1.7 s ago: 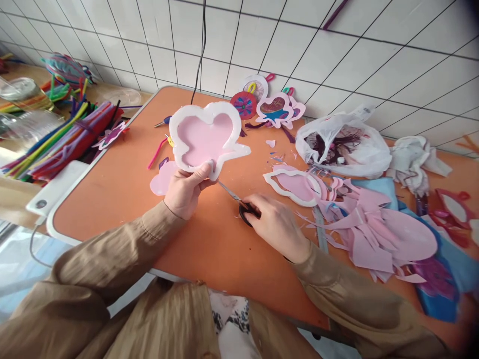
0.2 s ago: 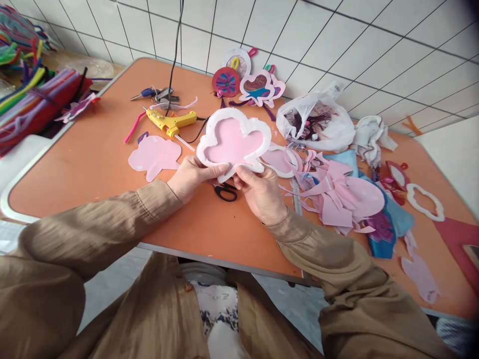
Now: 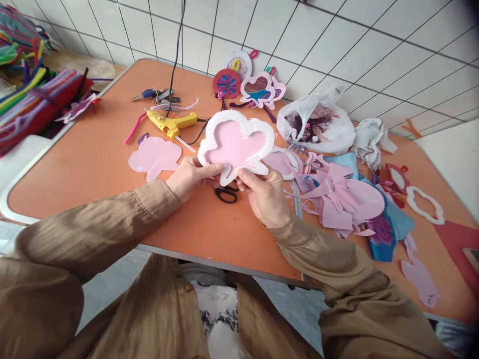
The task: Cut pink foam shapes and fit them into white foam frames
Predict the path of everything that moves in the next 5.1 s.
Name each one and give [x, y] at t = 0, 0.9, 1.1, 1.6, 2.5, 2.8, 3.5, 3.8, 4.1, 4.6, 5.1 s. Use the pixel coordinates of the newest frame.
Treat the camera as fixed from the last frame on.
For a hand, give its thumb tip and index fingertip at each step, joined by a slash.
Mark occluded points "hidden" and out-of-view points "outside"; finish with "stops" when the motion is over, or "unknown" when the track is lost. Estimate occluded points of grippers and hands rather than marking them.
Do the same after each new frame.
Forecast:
white foam butterfly frame with pink foam insert: [236, 146] [232, 149] [231, 148] [235, 142] [230, 148] [224, 139] [204, 122] [186, 108] [173, 101] [187, 107] [191, 107]
black-handled scissors: [224, 191] [224, 191] [224, 191] [224, 191] [224, 191] [224, 191] [216, 187] [225, 181] [222, 193] [226, 177] [222, 181]
left hand: [230, 165]/[226, 168] [234, 177]/[229, 169] [235, 178]/[228, 169] [234, 180]/[231, 173] [235, 173]/[228, 170] [232, 165]/[222, 165] [217, 146]/[208, 147] [205, 131]/[197, 134] [194, 122]/[186, 127] [203, 132]/[197, 137] [205, 132]/[200, 140]
right hand: [234, 170]/[241, 175] [234, 170]/[243, 177] [233, 168]/[242, 176] [238, 163]/[247, 168] [233, 168]/[239, 174] [246, 161]/[238, 170] [225, 193]/[219, 187] [236, 189]/[222, 182] [224, 203]/[219, 197] [232, 185]/[218, 184] [226, 189]/[216, 193]

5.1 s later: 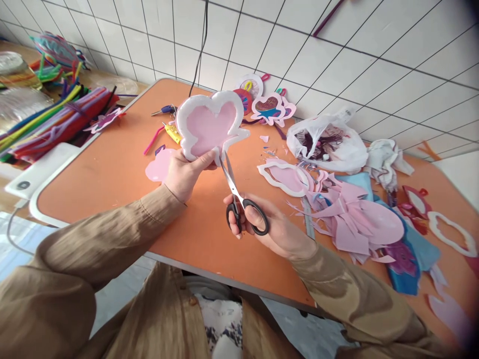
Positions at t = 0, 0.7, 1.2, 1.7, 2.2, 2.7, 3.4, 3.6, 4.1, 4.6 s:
white foam butterfly frame with pink foam insert: [210, 126] [215, 129] [214, 129] [215, 130] [216, 130] [214, 131] [216, 130] [216, 130] [218, 134] [220, 136]
black-handled scissors: [237, 196] [236, 198] [233, 199] [230, 202] stops
left hand: [222, 149]/[215, 155] [227, 151]/[218, 159] [227, 153]/[220, 158] [228, 155]/[220, 160] [227, 155]/[220, 161] [227, 155]/[220, 159] [228, 155]/[220, 159] [229, 155]/[221, 158] [229, 157]/[222, 163] [231, 159]/[224, 165]
right hand: [242, 205]/[229, 207] [237, 205]/[225, 205] [231, 208]/[222, 205] [224, 214]/[220, 207] [218, 216]/[219, 208] [223, 212]/[219, 208] [225, 212]/[220, 207] [225, 211]/[220, 206] [221, 213]/[220, 207] [216, 219]/[220, 209]

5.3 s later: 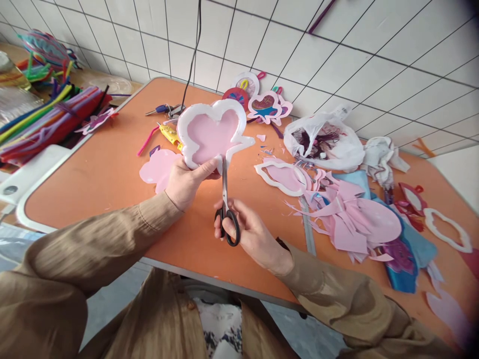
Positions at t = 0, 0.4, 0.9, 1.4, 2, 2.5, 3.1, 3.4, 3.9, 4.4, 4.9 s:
right hand: [214, 220]/[216, 211] [216, 219]/[215, 212] [214, 218]/[216, 210] [214, 216]/[216, 208] [213, 217]/[217, 208] [212, 218]/[217, 209] [213, 219]/[216, 209] [215, 218]/[217, 210] [219, 215]/[217, 209] [226, 218]/[220, 205] [228, 219]/[219, 213]

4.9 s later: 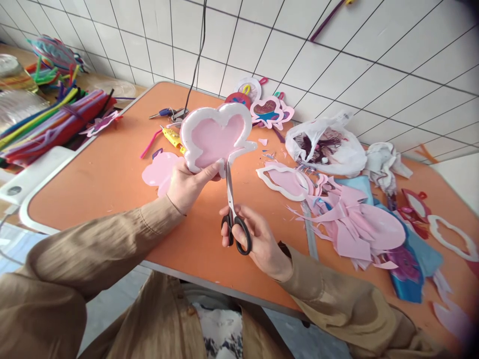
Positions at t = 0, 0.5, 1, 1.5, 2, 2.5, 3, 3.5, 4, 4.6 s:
white foam butterfly frame with pink foam insert: [216, 138] [217, 138] [218, 137] [218, 140] [221, 141] [222, 142] [223, 142] [223, 143] [222, 142] [203, 125]
left hand: [226, 161]/[221, 170] [227, 163]/[221, 173] [229, 163]/[221, 173] [232, 165]/[223, 172] [232, 169]/[224, 174] [233, 170]/[225, 176] [232, 169]/[224, 180] [232, 169]/[224, 179] [231, 169]/[223, 178] [218, 150]/[212, 157]
right hand: [231, 223]/[221, 217] [230, 225]/[221, 218] [228, 225]/[221, 218] [221, 222]/[221, 215] [222, 220]/[219, 213] [214, 224]/[218, 213] [213, 226]/[218, 214] [211, 225]/[218, 215] [215, 223]/[219, 214] [226, 225]/[225, 213]

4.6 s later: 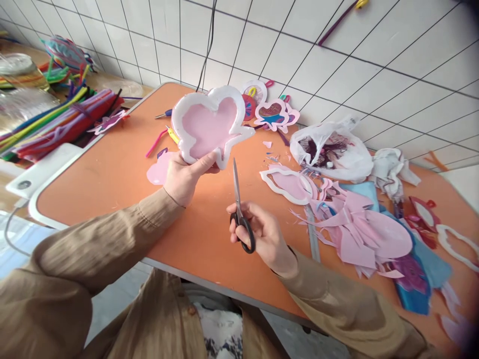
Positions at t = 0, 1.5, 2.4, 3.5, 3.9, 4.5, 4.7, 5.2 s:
white foam butterfly frame with pink foam insert: [210, 126] [219, 134] [224, 138] stops
left hand: [223, 151]/[216, 158] [229, 159]/[223, 168] [232, 164]/[224, 170] stops

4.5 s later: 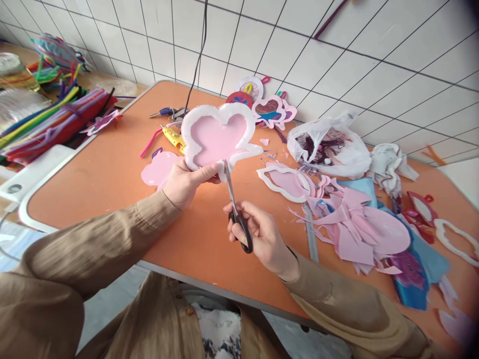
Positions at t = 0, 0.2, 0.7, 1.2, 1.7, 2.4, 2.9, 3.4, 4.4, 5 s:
white foam butterfly frame with pink foam insert: [219, 137] [218, 137] [219, 138] [220, 139] [216, 135] [215, 136] [216, 139] [221, 143] [241, 164] [246, 180]
black-handled scissors: [235, 209] [233, 209] [232, 209] [231, 210] [230, 217] [272, 200] [306, 168] [264, 188] [231, 219] [231, 219]
left hand: [226, 164]/[221, 171] [225, 165]/[220, 170] [225, 166]/[220, 170] [224, 166]/[220, 172] [223, 163]/[218, 165] [222, 161]/[217, 163] [225, 163]/[217, 167] [228, 169]/[220, 171] [242, 197]/[229, 196] [243, 208]/[230, 205]
right hand: [225, 224]/[224, 214] [222, 223]/[222, 212] [221, 223]/[220, 214] [220, 224]/[221, 215] [221, 234]/[218, 220] [262, 213]/[256, 196] [271, 192]/[272, 170] [251, 195]/[247, 181] [237, 211]/[229, 201] [278, 174]/[265, 175]

